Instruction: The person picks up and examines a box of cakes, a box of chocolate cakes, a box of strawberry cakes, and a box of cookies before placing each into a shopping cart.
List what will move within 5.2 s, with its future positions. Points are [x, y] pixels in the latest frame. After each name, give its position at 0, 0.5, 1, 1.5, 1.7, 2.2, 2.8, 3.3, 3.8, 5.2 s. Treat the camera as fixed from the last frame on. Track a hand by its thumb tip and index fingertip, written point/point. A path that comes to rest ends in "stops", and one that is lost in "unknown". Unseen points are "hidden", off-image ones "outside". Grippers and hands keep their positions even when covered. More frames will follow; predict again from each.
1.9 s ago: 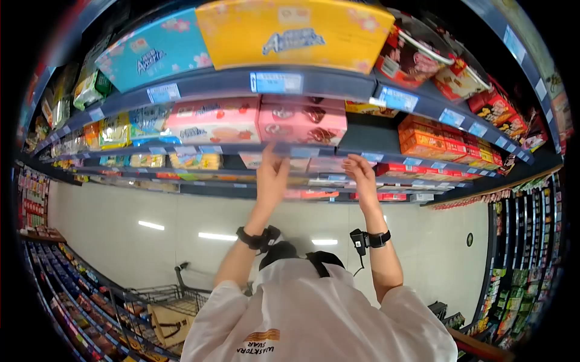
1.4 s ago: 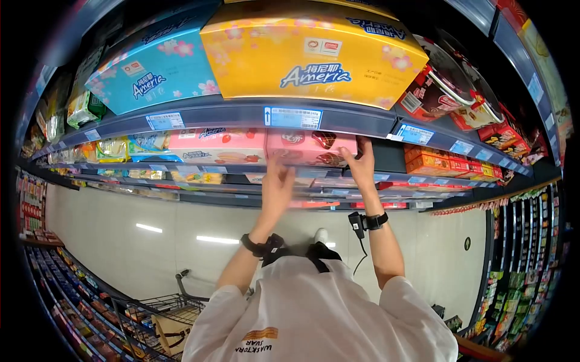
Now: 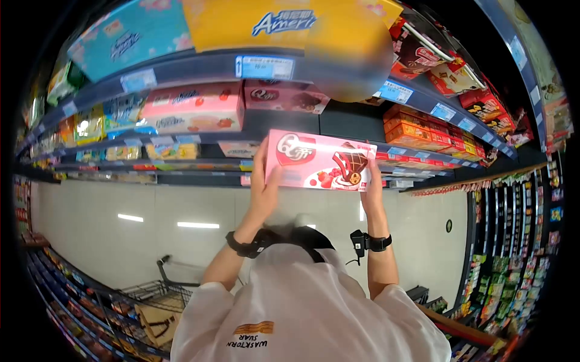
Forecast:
pink Q chocolate cake box: [320, 162] [272, 228] [232, 317] [202, 343] [196, 342] [199, 339] [217, 317] [212, 324] stops
left hand: [279, 167]/[267, 140] [247, 268]/[228, 256] [237, 355]/[229, 350] outside outside [210, 356]/[213, 356] [223, 333]/[226, 331] [214, 333]/[217, 329] [188, 338]/[188, 333] [301, 120]/[295, 99]
right hand: [371, 158]/[364, 145] [307, 200]/[293, 195] [220, 308]/[218, 299] [179, 348]/[180, 341] [172, 347]/[174, 341] [177, 347]/[181, 344] [198, 326]/[200, 324] [193, 337]/[194, 333] [163, 325]/[166, 324] [336, 122]/[339, 110]

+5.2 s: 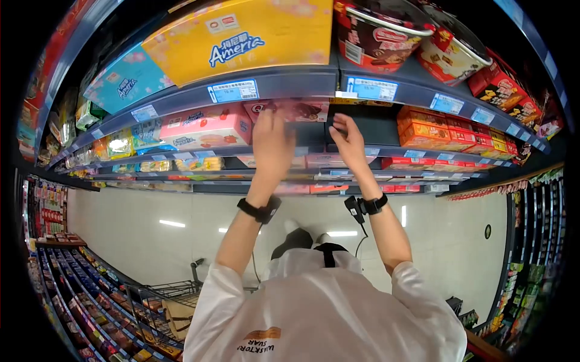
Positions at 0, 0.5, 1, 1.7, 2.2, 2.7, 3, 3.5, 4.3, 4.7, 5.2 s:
pink Q chocolate cake box: [292, 111] [294, 112] [302, 117] [272, 280] [230, 346] [221, 353] [222, 344] [230, 327] stops
left hand: [291, 132]/[281, 112] [284, 125]/[279, 113] [287, 141]/[270, 113] [263, 302]/[254, 292] [244, 360]/[241, 353] outside/[238, 358] [235, 354]/[237, 348] [240, 329]/[248, 326] outside outside outside
right hand: [333, 129]/[337, 116] [310, 119]/[323, 102] [337, 133]/[353, 113] [280, 245]/[276, 235] [209, 328]/[207, 322] [199, 345]/[200, 341] [205, 340]/[208, 337] [218, 328]/[217, 324] [201, 321]/[200, 318] [222, 302]/[220, 296] [265, 251]/[263, 245]

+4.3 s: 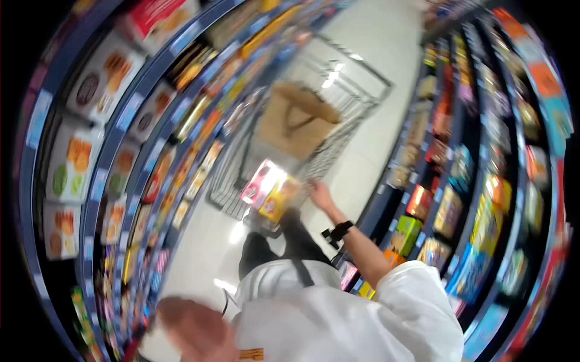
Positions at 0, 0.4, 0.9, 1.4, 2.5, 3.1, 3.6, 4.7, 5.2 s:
Ameria strawberry cake box: [441, 315] [441, 315] [441, 315] [441, 315] [437, 325] [409, 337] [378, 316] [291, 179] [246, 165]
left hand: [240, 317]/[246, 311] outside outside outside [449, 316]/[460, 308] [424, 332]/[429, 319] [362, 343]/[362, 317] [262, 209]/[256, 198] [232, 191]/[227, 191]
right hand: [305, 187]/[306, 179] [331, 258]/[334, 250] [352, 313]/[354, 308] [376, 339]/[378, 336] [420, 338]/[422, 345] [394, 357]/[398, 354] [396, 328]/[396, 314] [336, 158]/[326, 153] [271, 137]/[268, 142]

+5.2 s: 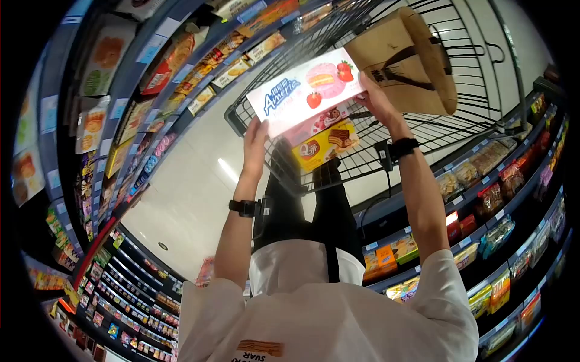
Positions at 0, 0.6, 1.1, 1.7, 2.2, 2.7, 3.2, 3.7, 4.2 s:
left hand: [266, 125]/[260, 116] [273, 117]/[262, 106] [275, 114]/[264, 105] [275, 112]/[272, 109] [278, 126]/[272, 118] [314, 179]/[315, 174] [325, 263]/[326, 258] [309, 318]/[311, 315] [370, 346]/[376, 345]
right hand: [363, 74]/[352, 76] [343, 75]/[340, 70] [339, 73]/[336, 71] [334, 74]/[333, 69] [341, 95]/[343, 89] [384, 209]/[382, 196] [329, 303]/[332, 294] [293, 328]/[297, 324] [321, 351]/[325, 348]

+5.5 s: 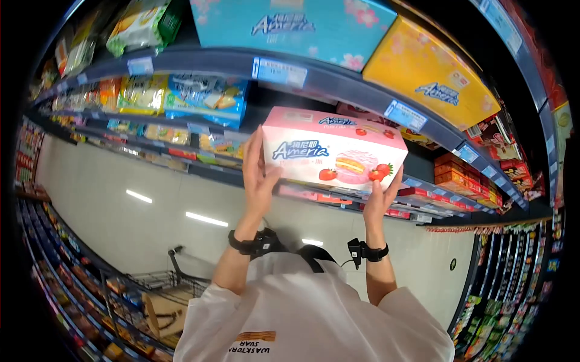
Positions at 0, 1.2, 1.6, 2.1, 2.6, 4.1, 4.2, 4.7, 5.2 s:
Ameria strawberry cake box: [333, 150] [216, 334] [217, 328] [218, 319] [201, 266] stops
metal shopping cart: [159, 308] [159, 308] [159, 308] [159, 308] [159, 308] [178, 306] [178, 304] [174, 293] [162, 277]
left hand: [279, 169]/[260, 128] [240, 356]/[237, 354] [234, 349]/[237, 347] [226, 334]/[236, 336] [232, 331]/[236, 332] [263, 324]/[247, 329] [266, 321]/[247, 325] [264, 313]/[244, 312] [239, 304]/[238, 304]
right hand: [373, 178]/[393, 159] [194, 340]/[187, 332] [192, 333]/[189, 328] [197, 318]/[197, 319] [200, 316]/[200, 313] [235, 284]/[224, 283] [236, 283]/[224, 281] [259, 279]/[244, 274] [271, 279]/[267, 268]

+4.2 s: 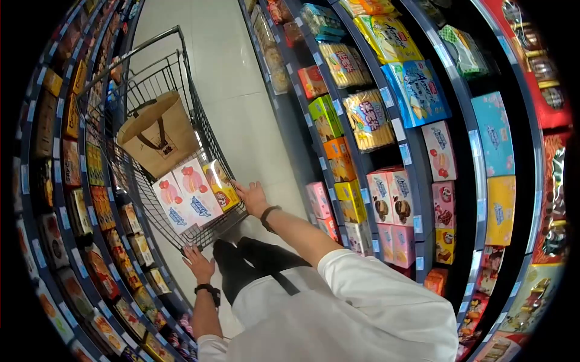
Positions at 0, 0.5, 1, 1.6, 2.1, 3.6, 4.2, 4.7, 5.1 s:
metal shopping cart: [169, 150] [184, 138] [201, 114] [223, 105] [264, 112] [290, 161] stops
left hand: [213, 259]/[192, 244] [220, 250]/[203, 230] [218, 219]/[215, 217] [223, 204]/[218, 205] [282, 185]/[278, 188] [362, 276]/[361, 275] [393, 317]/[390, 315] [449, 330]/[453, 327] [470, 312]/[479, 302]
right hand: [246, 201]/[236, 187] [265, 220]/[257, 202] [273, 230]/[277, 219] [348, 258]/[347, 251] [401, 259]/[402, 251] [373, 321]/[373, 316] [383, 354]/[386, 349] [435, 342]/[442, 336] [469, 330]/[477, 326]

